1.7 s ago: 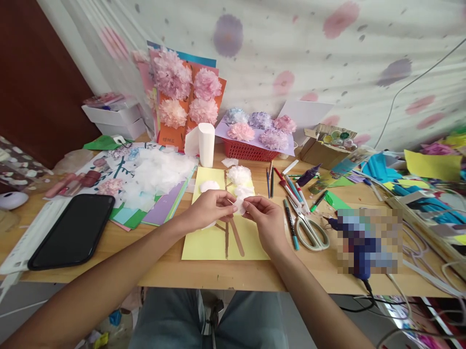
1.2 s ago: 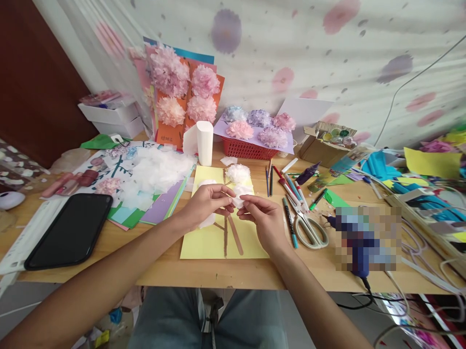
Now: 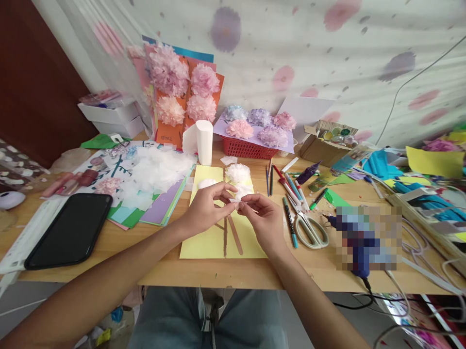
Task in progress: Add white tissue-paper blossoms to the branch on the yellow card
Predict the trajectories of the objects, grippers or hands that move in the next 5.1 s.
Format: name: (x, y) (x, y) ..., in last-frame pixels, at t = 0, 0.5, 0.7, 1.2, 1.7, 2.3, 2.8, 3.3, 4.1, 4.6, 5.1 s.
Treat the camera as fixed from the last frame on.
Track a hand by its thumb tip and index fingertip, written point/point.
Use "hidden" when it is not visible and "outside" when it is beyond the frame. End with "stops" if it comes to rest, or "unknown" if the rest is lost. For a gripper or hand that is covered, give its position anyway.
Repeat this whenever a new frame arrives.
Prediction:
wooden craft stick: (235, 235) (235, 235) (235, 235) (235, 235) (235, 235) (235, 235) (232, 222) (268, 200) (260, 189) stops
white tissue-paper petal: (237, 201) (237, 198) (236, 203) (237, 200) (236, 207) (240, 202) (237, 193) (238, 193) (240, 194) (240, 194) (236, 186)
left hand: (239, 203)/(238, 197) (241, 202)/(237, 204) (242, 199)/(238, 202) (241, 197)/(239, 201) (239, 204)/(242, 204) (241, 203)/(237, 206) (236, 194)/(236, 198) (233, 193)/(237, 196) (236, 191)/(237, 196) (236, 191)/(237, 195) (231, 183)/(229, 191)
right hand: (239, 204)/(241, 203) (241, 204)/(239, 198) (242, 205)/(237, 202) (247, 206)/(242, 199) (237, 203)/(237, 208) (242, 207)/(239, 212) (240, 244)/(239, 245) (268, 205)/(266, 207) (262, 191)/(262, 191) (259, 190)/(259, 190) (258, 190)/(257, 191)

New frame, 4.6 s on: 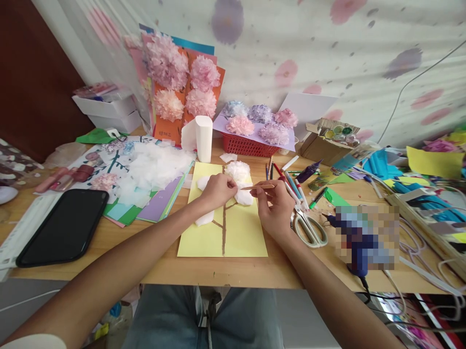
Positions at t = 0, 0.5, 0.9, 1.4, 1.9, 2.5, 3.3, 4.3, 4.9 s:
wooden craft stick: (258, 187) (257, 188) (271, 186) (270, 181) (267, 182) (265, 185) (263, 185) (266, 186) (260, 188)
white tissue-paper petal: (240, 192) (235, 184) (230, 176) (240, 185) (240, 184) (244, 187) (244, 188) (242, 190) (241, 192)
left hand: (235, 189)/(236, 194) (231, 181)/(228, 189) (226, 178)/(225, 185) (240, 190)/(238, 184) (238, 185)/(240, 182) (240, 186)/(244, 188) stops
right hand: (259, 189)/(259, 188) (258, 189)/(257, 189) (272, 187)/(272, 188) (271, 181)/(273, 185) (268, 183)/(271, 186) (267, 186)/(268, 189) (266, 186)/(265, 188) (268, 187)/(267, 188) (261, 190)/(260, 190)

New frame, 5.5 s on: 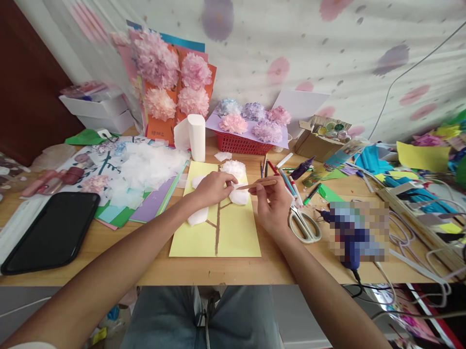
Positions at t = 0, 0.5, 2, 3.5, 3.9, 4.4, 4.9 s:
wooden craft stick: (257, 184) (263, 184) (234, 215) stops
blue hot glue gun: (349, 235) (349, 235) (349, 235) (348, 233) (339, 221) (260, 195) (255, 193)
left hand: (231, 187)/(237, 185) (231, 185)/(236, 181) (216, 181)/(218, 185) (237, 229)/(229, 228) stops
right hand: (259, 185)/(259, 188) (266, 184)/(266, 187) (251, 191)/(249, 193) (332, 239)/(342, 245) (319, 229)/(320, 233) (256, 202)/(252, 199) (253, 200)/(248, 194)

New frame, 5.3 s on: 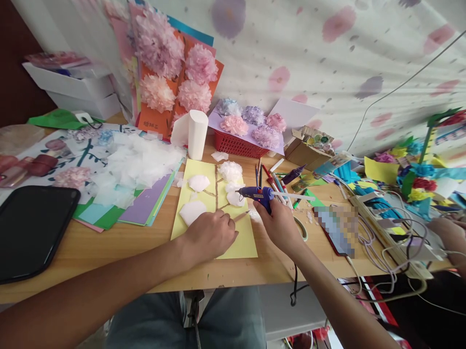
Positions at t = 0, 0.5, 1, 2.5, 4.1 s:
blue hot glue gun: (260, 196) (264, 196) (266, 197) (251, 199) (337, 219)
right hand: (257, 201)/(253, 195) (262, 202)/(258, 197) (264, 203)/(260, 199) (250, 205)/(249, 206) (329, 224)/(321, 227)

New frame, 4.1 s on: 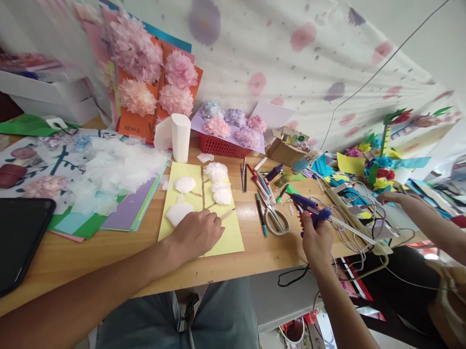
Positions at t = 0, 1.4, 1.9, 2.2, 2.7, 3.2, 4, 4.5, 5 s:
wooden craft stick: (226, 214) (226, 214) (226, 214) (226, 214) (226, 214) (206, 237) (234, 215) (229, 199) (231, 211)
blue hot glue gun: (312, 208) (306, 215) stops
white tissue-paper petal: hidden hidden hidden hidden hidden (185, 189) (194, 186) (211, 197) (213, 199)
left hand: (220, 227)/(214, 228) (218, 225)/(213, 226) (218, 225)/(214, 226) (219, 223)/(213, 227) (171, 172)/(172, 171) (178, 194)/(179, 196) (196, 190)/(194, 192) (216, 197)/(209, 199) (219, 194)/(212, 197)
right hand: (306, 214)/(301, 218) (299, 220)/(299, 230) (295, 222)/(299, 234) (316, 233)/(317, 235) (223, 231)/(211, 224) (220, 233)/(218, 238) (231, 208)/(232, 216) (210, 198)/(217, 208) (215, 194)/(215, 199)

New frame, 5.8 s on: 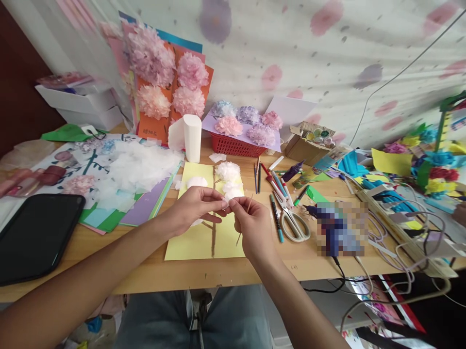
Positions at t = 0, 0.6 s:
wooden craft stick: (242, 225) (240, 234)
right hand: (229, 199)/(229, 208) (242, 195)/(239, 202)

